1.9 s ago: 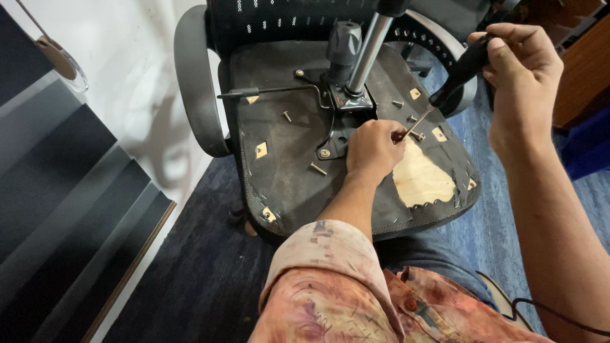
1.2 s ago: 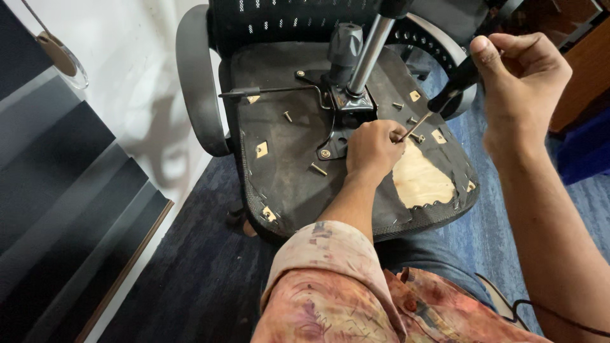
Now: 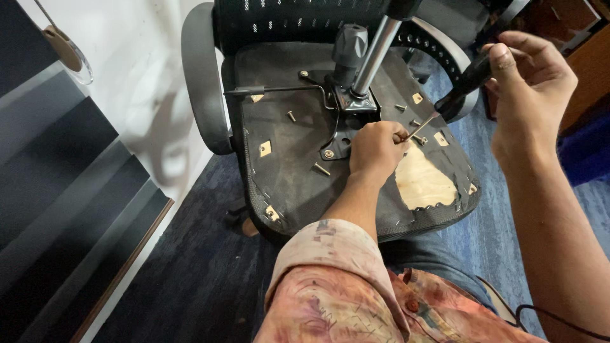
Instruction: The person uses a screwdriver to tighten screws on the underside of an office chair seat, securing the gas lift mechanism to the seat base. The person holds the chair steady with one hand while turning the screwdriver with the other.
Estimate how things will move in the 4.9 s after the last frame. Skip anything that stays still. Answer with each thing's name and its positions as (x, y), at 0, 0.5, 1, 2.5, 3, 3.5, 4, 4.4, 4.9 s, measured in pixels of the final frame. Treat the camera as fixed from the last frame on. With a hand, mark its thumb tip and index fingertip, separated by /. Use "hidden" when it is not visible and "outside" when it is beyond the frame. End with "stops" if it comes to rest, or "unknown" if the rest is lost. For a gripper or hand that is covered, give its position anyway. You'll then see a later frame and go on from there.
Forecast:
right hand: (496, 47)/(502, 42) (497, 52)/(499, 48) (507, 52)/(508, 44) (506, 46)/(515, 39) (507, 47)/(510, 41) (497, 44)/(507, 43) (501, 43)/(509, 44) (509, 45)/(515, 47) (510, 43)/(508, 43)

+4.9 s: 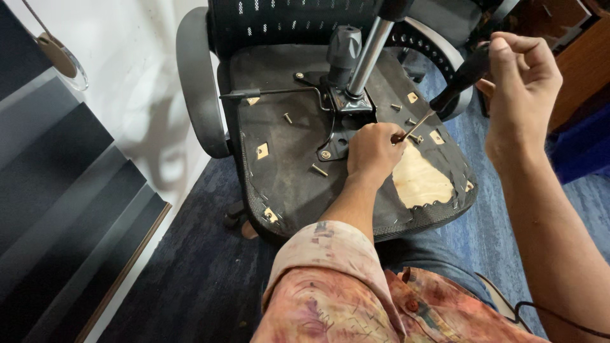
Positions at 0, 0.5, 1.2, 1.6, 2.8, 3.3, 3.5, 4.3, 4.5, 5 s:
right hand: (499, 42)/(497, 42) (503, 48)/(502, 44) (487, 42)/(502, 43) (490, 48)/(498, 43) (502, 48)/(511, 43) (497, 46)/(505, 32) (493, 42)/(496, 39) (491, 43)/(495, 36) (489, 42)/(493, 36) (482, 46)/(500, 44)

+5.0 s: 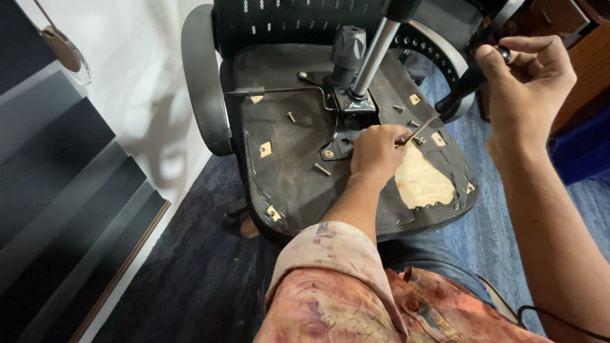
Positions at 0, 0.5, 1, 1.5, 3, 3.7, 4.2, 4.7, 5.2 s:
right hand: (487, 49)/(505, 47) (488, 47)/(511, 53) (482, 60)/(504, 50) (485, 47)/(502, 45) (493, 49)/(507, 51) (502, 57)/(507, 49) (503, 57)/(506, 49) (491, 59)/(503, 50) (495, 55)/(506, 46)

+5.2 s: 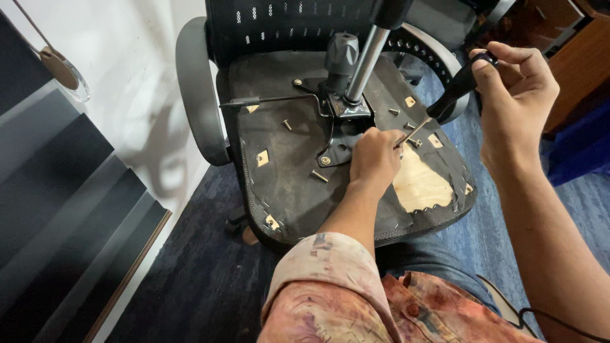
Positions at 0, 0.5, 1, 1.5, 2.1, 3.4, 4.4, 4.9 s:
right hand: (481, 62)/(491, 52) (479, 67)/(491, 55) (476, 54)/(489, 45) (472, 58)/(492, 62) (484, 68)/(490, 67) (475, 58)/(491, 54) (470, 80)/(491, 67) (475, 75)/(493, 69)

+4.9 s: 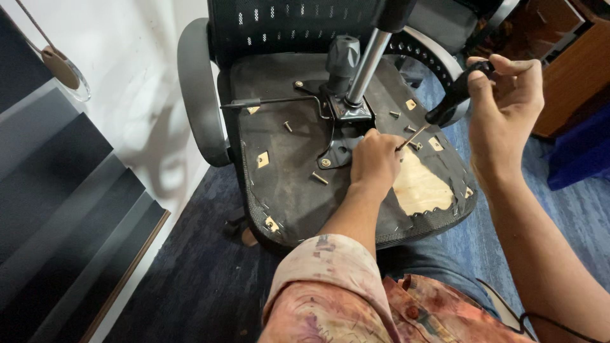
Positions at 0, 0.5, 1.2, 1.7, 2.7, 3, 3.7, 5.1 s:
black-handled screwdriver: (445, 105) (442, 105) (465, 87) (470, 69) (463, 81) (459, 75) (459, 79) (458, 82)
left hand: (400, 151)/(403, 144) (401, 153)/(408, 139) (495, 79)/(484, 44) (478, 64)/(480, 45) (476, 86)/(483, 56) (455, 83)/(479, 42) (471, 80)/(482, 51) (482, 81)/(484, 57)
right hand: (475, 78)/(493, 72) (457, 77)/(488, 70) (463, 68)/(506, 59) (427, 121)/(429, 119) (401, 151)/(411, 154) (396, 153)/(411, 158) (398, 153)/(408, 159) (395, 153)/(407, 150)

